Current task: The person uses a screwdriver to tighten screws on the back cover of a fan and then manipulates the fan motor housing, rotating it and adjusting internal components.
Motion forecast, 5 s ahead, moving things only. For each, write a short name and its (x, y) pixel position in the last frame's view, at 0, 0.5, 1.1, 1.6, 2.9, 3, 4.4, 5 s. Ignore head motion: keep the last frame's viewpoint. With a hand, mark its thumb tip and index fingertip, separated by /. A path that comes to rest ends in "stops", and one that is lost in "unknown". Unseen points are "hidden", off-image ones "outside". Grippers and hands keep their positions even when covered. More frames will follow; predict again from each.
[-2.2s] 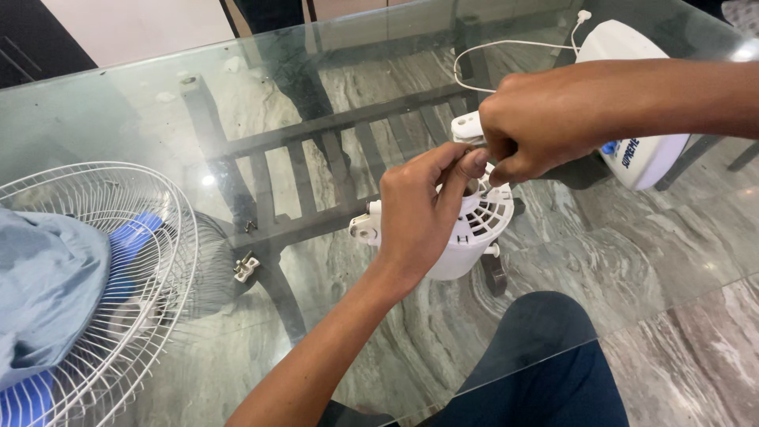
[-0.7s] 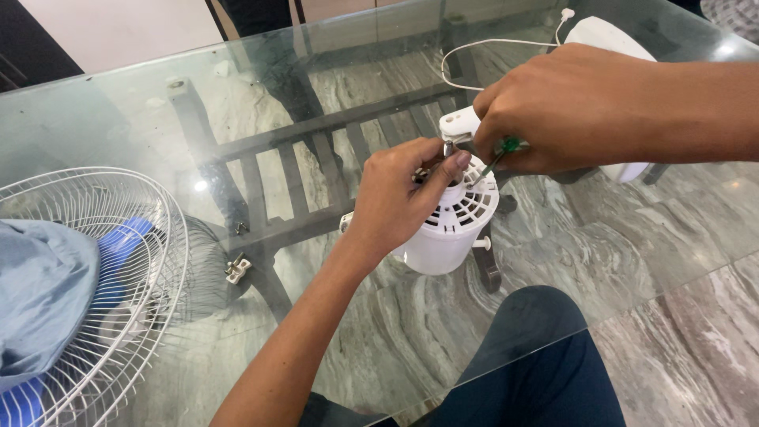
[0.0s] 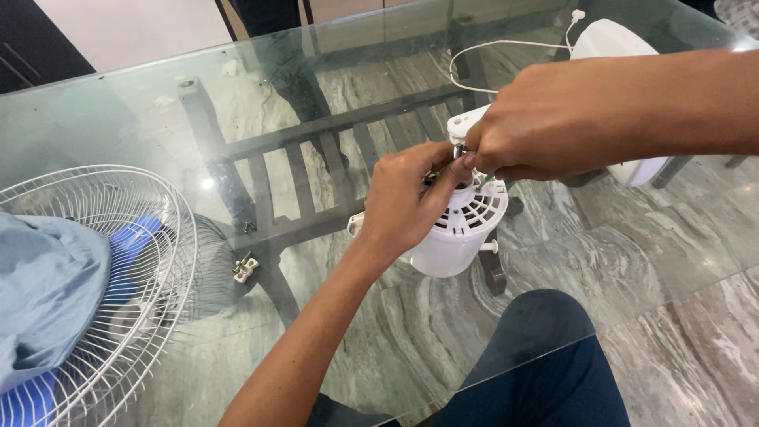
white fan motor housing: (451, 225) (447, 226) (452, 227) (449, 228) (437, 251) (434, 252) (431, 239) (431, 239)
left hand: (473, 157)/(464, 163) (466, 160)/(460, 175) (458, 166)/(461, 158) (455, 163)/(462, 161) (409, 253)/(383, 209) (400, 278)/(377, 221) (242, 234)/(243, 235) (249, 244)/(256, 233)
right hand: (497, 177)/(488, 165) (491, 176)/(516, 172) (515, 154)/(509, 157) (498, 176)/(512, 174) (449, 154)/(450, 166) (461, 138)/(461, 166) (450, 170)/(445, 194) (484, 144)/(462, 184)

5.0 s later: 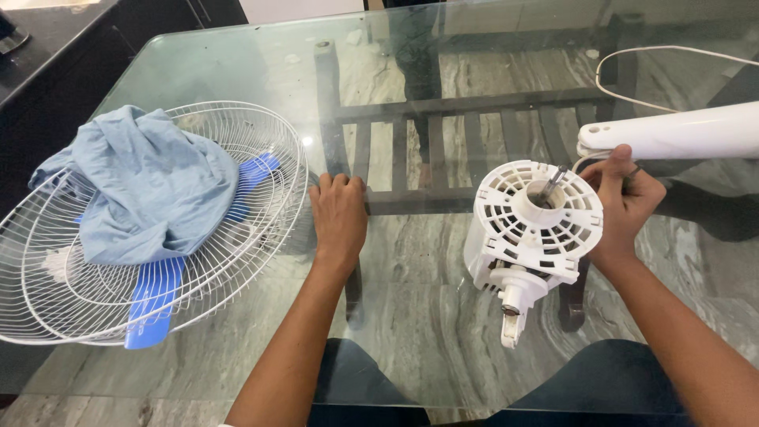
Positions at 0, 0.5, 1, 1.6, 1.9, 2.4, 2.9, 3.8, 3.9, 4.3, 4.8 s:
white fan motor housing: (533, 237) (533, 237) (533, 237) (533, 237) (538, 228) (527, 220) (526, 226) (522, 220) (520, 220) (522, 224) (536, 249)
green-handled screwdriver: hidden hidden (601, 311) (610, 329) (701, 211) (653, 196) (645, 251) (661, 240) (660, 242) (657, 259) (696, 316)
small metal screw: hidden hidden hidden (525, 255) hidden hidden hidden (574, 213) (570, 213) (565, 231) (585, 281)
left hand: (353, 196)/(360, 188) (387, 175)/(393, 171) (494, 239)/(493, 221) (520, 277)/(509, 252) (551, 303)/(493, 184) (466, 226)/(466, 187) (470, 240)/(454, 223) (471, 234)/(462, 183) (470, 226)/(460, 185) (471, 224)/(452, 215) (462, 232)/(450, 232)
right hand: (621, 150)/(579, 188) (629, 183)/(612, 188) (529, 257)/(532, 233) (542, 264)/(546, 251) (639, 162)/(649, 146) (602, 158)/(603, 157) (589, 208)/(598, 204) (578, 212)/(584, 204) (574, 213)/(578, 201) (579, 235)/(581, 229) (586, 281)/(593, 266)

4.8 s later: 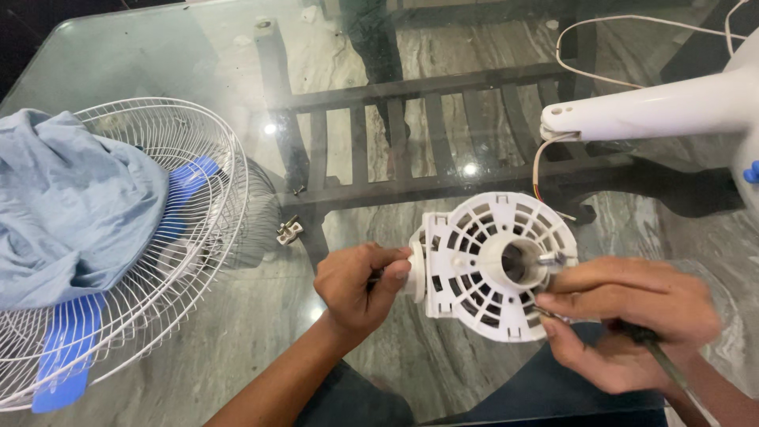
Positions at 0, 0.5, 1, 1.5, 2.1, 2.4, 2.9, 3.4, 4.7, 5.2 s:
white fan motor housing: (493, 266) (502, 305) (499, 304) (501, 303) (460, 251) (452, 250) (448, 250) stops
green-handled screwdriver: (659, 355) outside outside outside (525, 323) (531, 340) (511, 316) (507, 312) (493, 290) (503, 288)
small metal screw: (543, 311) (518, 363) (512, 356) (512, 347) (488, 270) (471, 268) hidden hidden hidden hidden
left hand: (409, 261)/(398, 257) (415, 278)/(411, 271) (412, 270)/(411, 268) (411, 268)/(410, 266) (364, 219)/(376, 239) (354, 213)/(374, 227) stops
right hand: (544, 310)/(551, 294) (519, 371)/(532, 348) (521, 375)/(533, 352) (519, 380)/(530, 355) (496, 309)/(500, 277) (484, 308)/(484, 269) (486, 302)/(483, 257) (481, 296)/(482, 256) (474, 282)/(490, 259) (473, 282)/(471, 253)

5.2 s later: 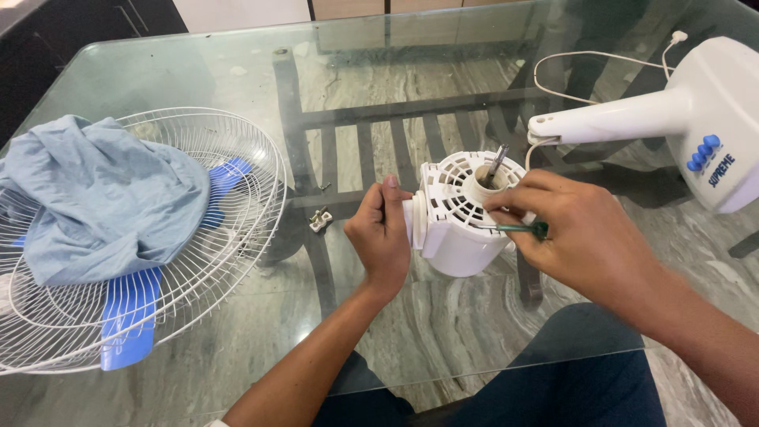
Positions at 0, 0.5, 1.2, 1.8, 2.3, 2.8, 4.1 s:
green-handled screwdriver: (517, 228) (517, 223) (514, 224) (521, 229) (482, 233) (499, 222) (491, 231)
right hand: (494, 225)/(490, 204) (493, 226)/(494, 205) (510, 228)/(492, 203) (510, 234)/(478, 199) (495, 215)/(506, 211) (495, 227)/(505, 205) (485, 216)/(506, 205)

